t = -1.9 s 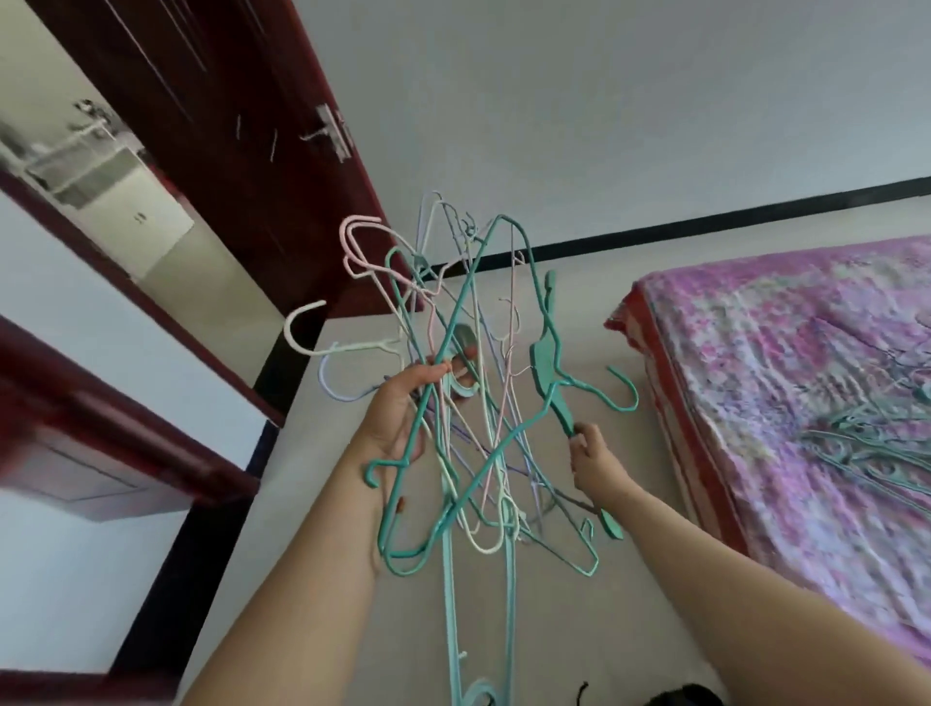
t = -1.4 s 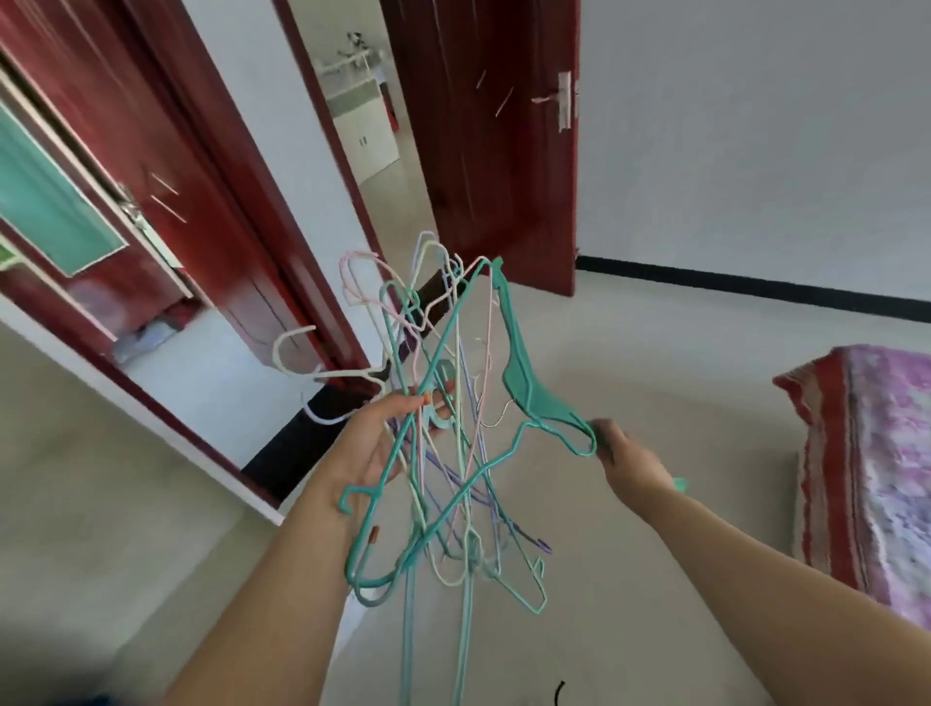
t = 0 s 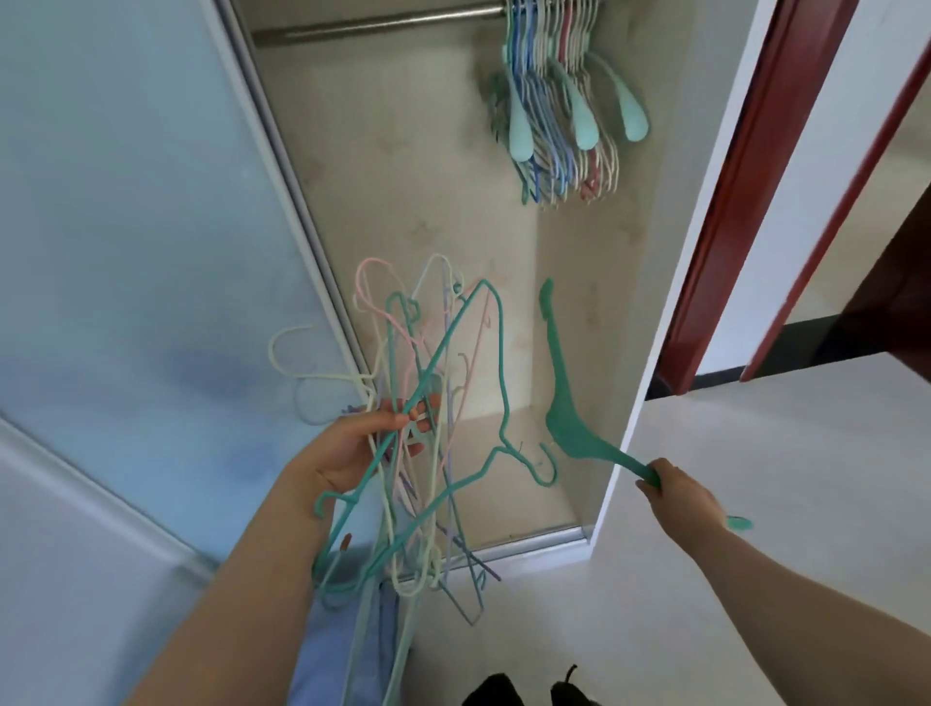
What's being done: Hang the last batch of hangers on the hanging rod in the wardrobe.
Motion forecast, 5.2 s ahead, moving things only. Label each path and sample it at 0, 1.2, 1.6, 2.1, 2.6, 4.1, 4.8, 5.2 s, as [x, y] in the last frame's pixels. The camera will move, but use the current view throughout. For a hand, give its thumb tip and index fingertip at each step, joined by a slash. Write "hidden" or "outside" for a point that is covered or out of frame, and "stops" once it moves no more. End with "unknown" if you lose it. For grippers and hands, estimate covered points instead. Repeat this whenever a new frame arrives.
bunch of assorted thin hangers: [415, 429] [417, 261] [404, 211] [423, 222] [429, 232] [422, 234] [405, 252] [410, 252]
dark green wide hanger with metal hook: [570, 429] [461, 136] [467, 79] [499, 81] stops
teal wire hanger: [448, 429] [445, 263] [429, 213] [447, 221] [457, 228] [452, 229] [477, 215] [471, 204]
cream wire hanger: [400, 405] [400, 231] [389, 180] [406, 198] [419, 217] [421, 226] [400, 239] [403, 237]
pink wire hanger: [441, 371] [398, 204] [385, 152] [407, 172] [414, 190] [419, 194] [399, 225] [407, 230]
large mint plastic hanger: [388, 590] [470, 368] [448, 321] [472, 329] [506, 340] [484, 340] [482, 342] [488, 347]
left hand: [414, 427]/[430, 412] [425, 234]/[424, 243] [410, 183]/[407, 190] [429, 198]/[428, 201] [441, 208]/[443, 208] [433, 213]/[430, 211] [406, 230]/[407, 232] [413, 230]/[416, 236]
right hand: [644, 476]/[653, 480] [502, 213]/[494, 181] [498, 127]/[486, 94] [535, 163]/[549, 139] [428, 266]/[480, 246] [451, 257]/[445, 248] [455, 260]/[483, 244] [454, 255]/[471, 256]

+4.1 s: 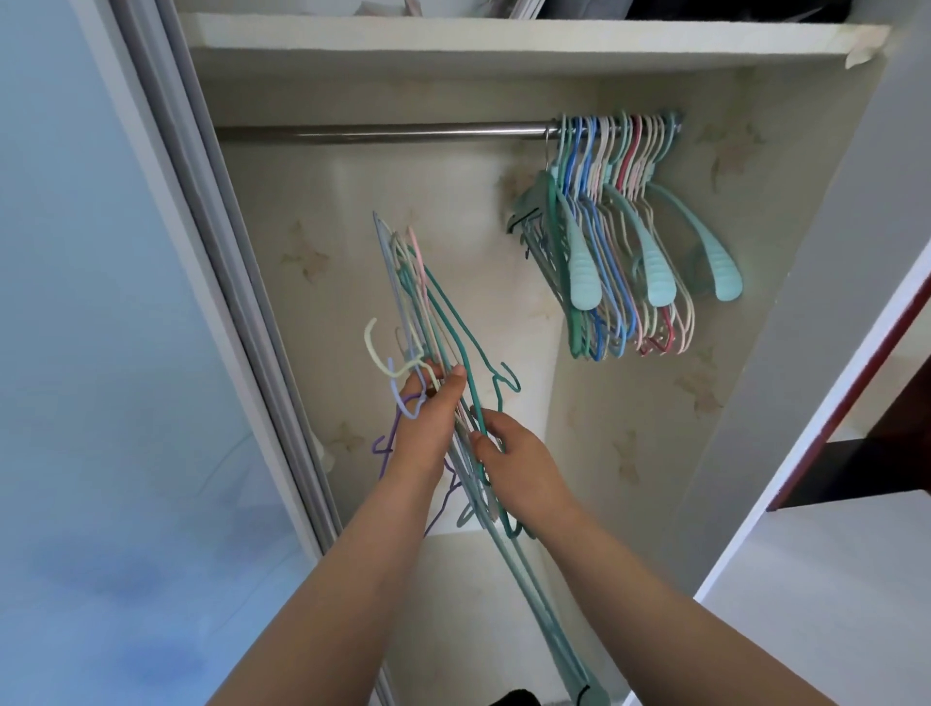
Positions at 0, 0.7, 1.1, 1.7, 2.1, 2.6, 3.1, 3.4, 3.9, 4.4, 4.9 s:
bunch of assorted thin hangers: [439, 386] [414, 404] [420, 405] [427, 405] [441, 407] [426, 399] [428, 387] [431, 393] [418, 421] [432, 418] [442, 417]
teal wire hanger: [480, 386] [510, 368] [504, 359] [507, 386] [487, 337] [494, 369] [503, 375] [498, 382] [509, 414] [540, 409] [570, 439]
cream wire hanger: [439, 376] [410, 387] [413, 384] [422, 384] [431, 386] [421, 378] [424, 366] hidden hidden hidden hidden
light green wire hanger: hidden hidden hidden hidden hidden hidden [445, 402] [440, 394] [426, 415] [439, 420] [450, 413]
pink wire hanger: [441, 335] [410, 368] [420, 376] [423, 370] [436, 365] [419, 358] [437, 360] [441, 360] [428, 401] [440, 399] [454, 397]
large mint plastic hanger: [512, 553] [508, 550] [516, 560] [524, 565] [516, 575] [520, 557] [495, 548] [494, 547] [467, 559] [476, 562] [484, 561]
left hand: [457, 363]/[452, 355] [419, 376]/[420, 377] [428, 375]/[430, 384] [435, 374]/[437, 383] [451, 379]/[451, 382] [442, 366]/[441, 372] [451, 362]/[430, 366] [460, 374]/[436, 375] [438, 400]/[424, 407] [453, 402]/[443, 405] [463, 397]/[454, 409]
right hand: [476, 429]/[467, 408] [482, 432]/[516, 400] [482, 430]/[501, 420] [482, 440]/[527, 421] [468, 444]/[518, 390] [490, 431]/[519, 413] [513, 425]/[559, 400] [536, 417]/[557, 401] [555, 450]/[565, 419] [574, 470]/[586, 430] [603, 524]/[609, 482]

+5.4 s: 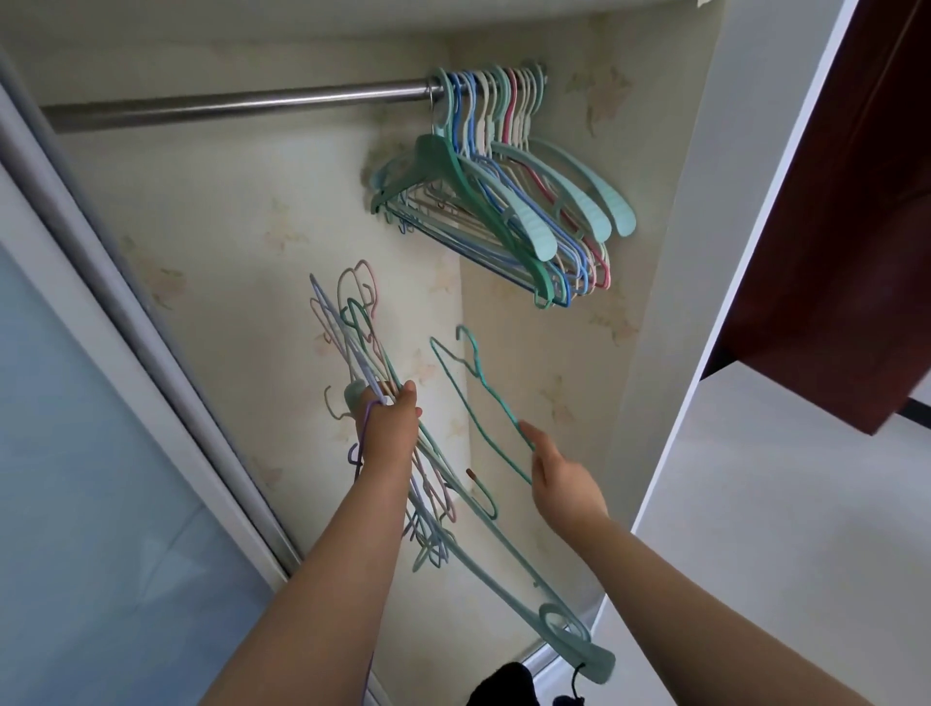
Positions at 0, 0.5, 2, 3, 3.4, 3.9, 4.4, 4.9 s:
bunch of assorted thin hangers: [386, 408] [382, 368] [428, 434] [447, 438] [448, 458] [437, 476] [414, 399] [403, 396]
teal wire hanger: [483, 405] [424, 218] [511, 222] stops
cream wire hanger: hidden hidden [440, 419] [470, 401] [502, 377] [506, 315] [446, 180] [468, 203]
light green wire hanger: [393, 405] [389, 363] [465, 448] [488, 450] [489, 476] [472, 495] [459, 432] [451, 413]
pink wire hanger: [393, 381] [385, 345] [432, 398] [444, 385] [440, 417] [432, 433] [399, 348] [400, 350]
large mint plastic hanger: [473, 539] [484, 505] [561, 580] [576, 571] [565, 586] [534, 592] [532, 520] [531, 519]
left hand: [407, 381]/[394, 396] [402, 337]/[398, 351] [395, 399]/[419, 387] [466, 412]/[460, 400] [467, 429]/[462, 427] [449, 444]/[443, 445] [418, 361]/[419, 358] [393, 350]/[404, 352]
right hand: [539, 456]/[521, 420] [471, 241]/[448, 190] [536, 466]/[538, 468] [490, 461]/[488, 407] [505, 402]/[504, 375] [501, 324]/[497, 337] [444, 177]/[446, 210] [480, 246]/[497, 253]

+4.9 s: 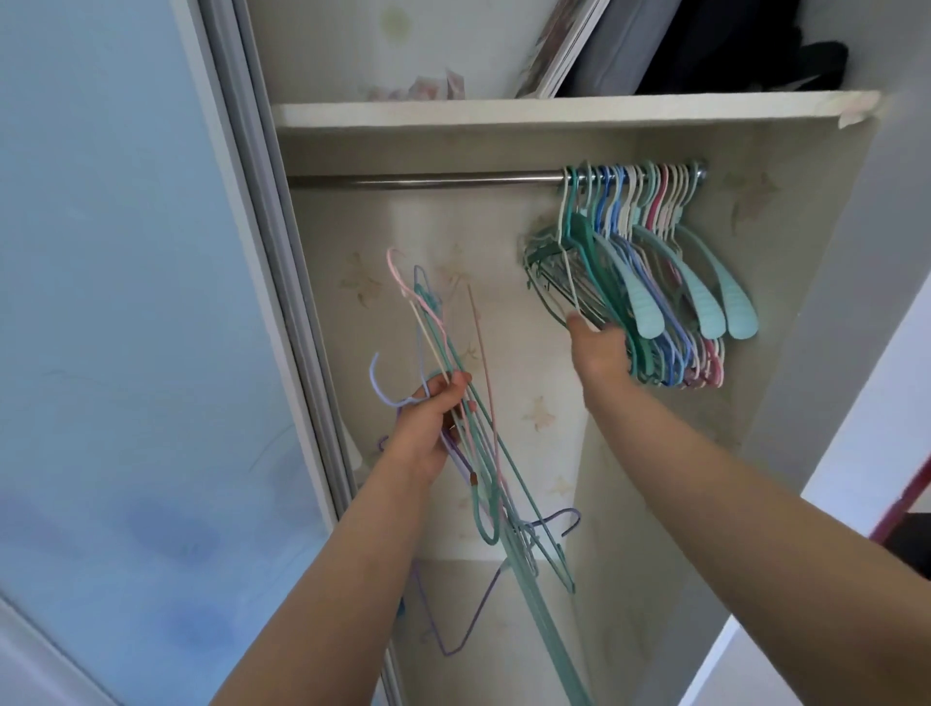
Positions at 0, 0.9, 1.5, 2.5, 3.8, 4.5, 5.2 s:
bunch of assorted thin hangers: [458, 415] [473, 449] [470, 475] [447, 517] [452, 475] [445, 445] [459, 431]
cream wire hanger: [566, 277] [589, 305] stops
light green wire hanger: [492, 444] [537, 493] [579, 533] [602, 573] [526, 462] [537, 293] [567, 298]
pink wire hanger: [468, 378] [494, 415] [517, 493] [485, 511] [480, 471] [472, 447] [480, 434]
large mint plastic hanger: [524, 568] [540, 605] [529, 624] [519, 655] [551, 608] [528, 582] [511, 584]
left hand: [463, 377]/[470, 381] [487, 414]/[501, 418] [500, 446]/[501, 455] [478, 462]/[465, 476] [458, 417]/[459, 429] [448, 395]/[452, 408] [467, 383]/[483, 397]
right hand: [572, 314]/[597, 324] [502, 452]/[497, 475] [544, 450]/[527, 434] [599, 497]/[595, 484] [608, 554]/[598, 553] [550, 342]/[557, 357] [589, 326]/[579, 356]

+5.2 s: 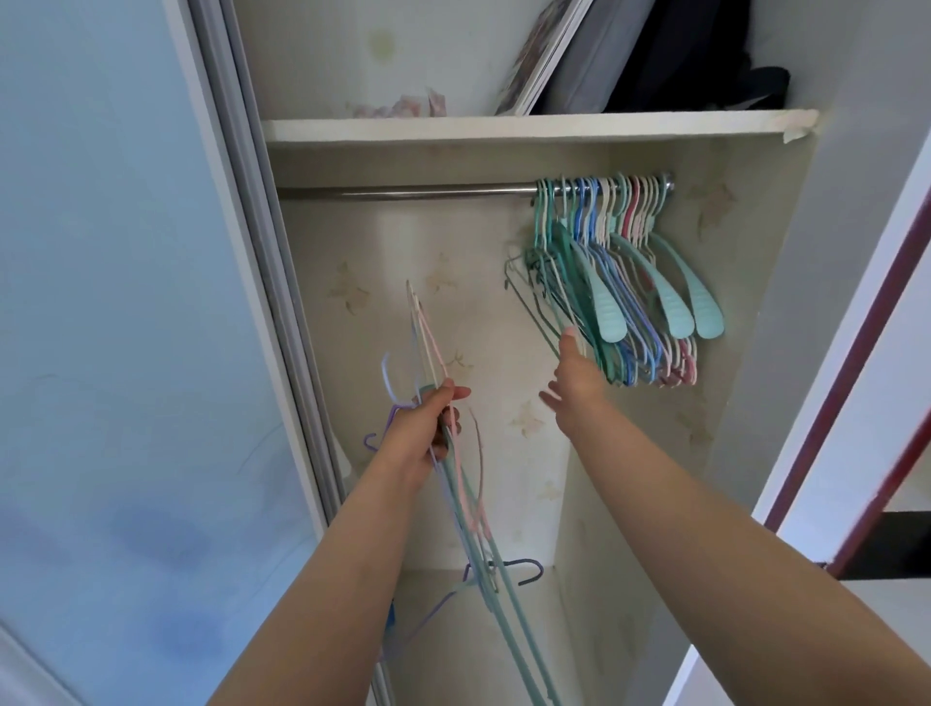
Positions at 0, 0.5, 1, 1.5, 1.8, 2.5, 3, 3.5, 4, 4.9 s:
bunch of assorted thin hangers: [444, 429] [444, 442] [442, 458] [439, 416] [439, 412] [448, 452] [452, 479] [453, 498] [440, 496] [447, 511]
pink wire hanger: [463, 429] [490, 473] [512, 405] [491, 285] [514, 276] [533, 316] stops
large mint plastic hanger: [495, 575] [526, 586] [524, 587] [529, 546] [506, 548] [513, 590] [537, 619] [555, 633] [552, 589] [594, 559]
left hand: [451, 383]/[466, 396] [455, 394]/[469, 407] [444, 413]/[461, 413] [445, 381]/[451, 381] [442, 371]/[451, 379] [438, 403]/[459, 416] [465, 449]/[480, 436] [472, 456]/[484, 439] [438, 439]/[455, 439] [424, 454]/[417, 445]
right hand: [566, 327]/[558, 357] [440, 449]/[458, 464] [544, 406]/[529, 439] [504, 286]/[500, 289] [517, 300]/[504, 306] [479, 445]/[490, 447] [477, 493]/[462, 495] [509, 479]/[502, 487] [511, 483]/[519, 515] [576, 438]/[567, 480]

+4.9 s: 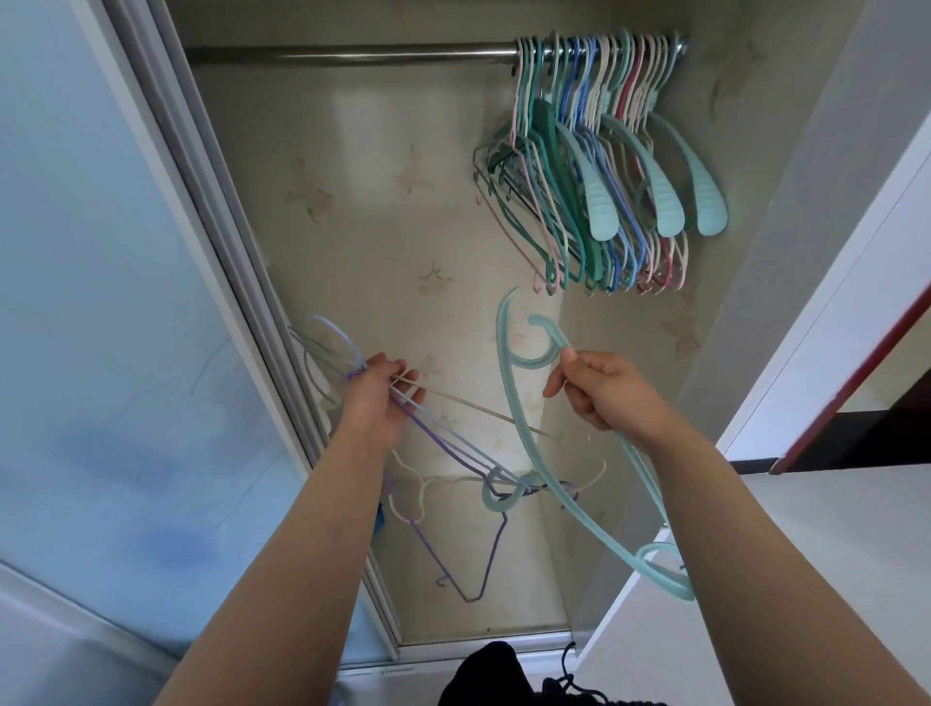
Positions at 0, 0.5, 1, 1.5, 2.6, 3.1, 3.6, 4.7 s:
bunch of assorted thin hangers: [425, 425] [428, 408] [415, 384] [436, 398] [451, 392] [461, 409] [448, 415] [431, 436]
large mint plastic hanger: [575, 466] [566, 445] [558, 441] [553, 474] [583, 418] [578, 433] [594, 427] [613, 397]
left hand: [399, 369]/[391, 360] [420, 343]/[424, 351] [425, 344]/[436, 355] [469, 336]/[486, 355] [477, 322]/[478, 341] [498, 357]/[494, 368] [491, 369]/[488, 381] [421, 365]/[434, 383]
right hand: [561, 347]/[549, 390] [596, 341]/[582, 373] [560, 344]/[555, 389] [542, 321]/[524, 333] [509, 427]/[510, 451] [522, 414]/[519, 448] [534, 409]/[533, 442] [548, 419]/[542, 433]

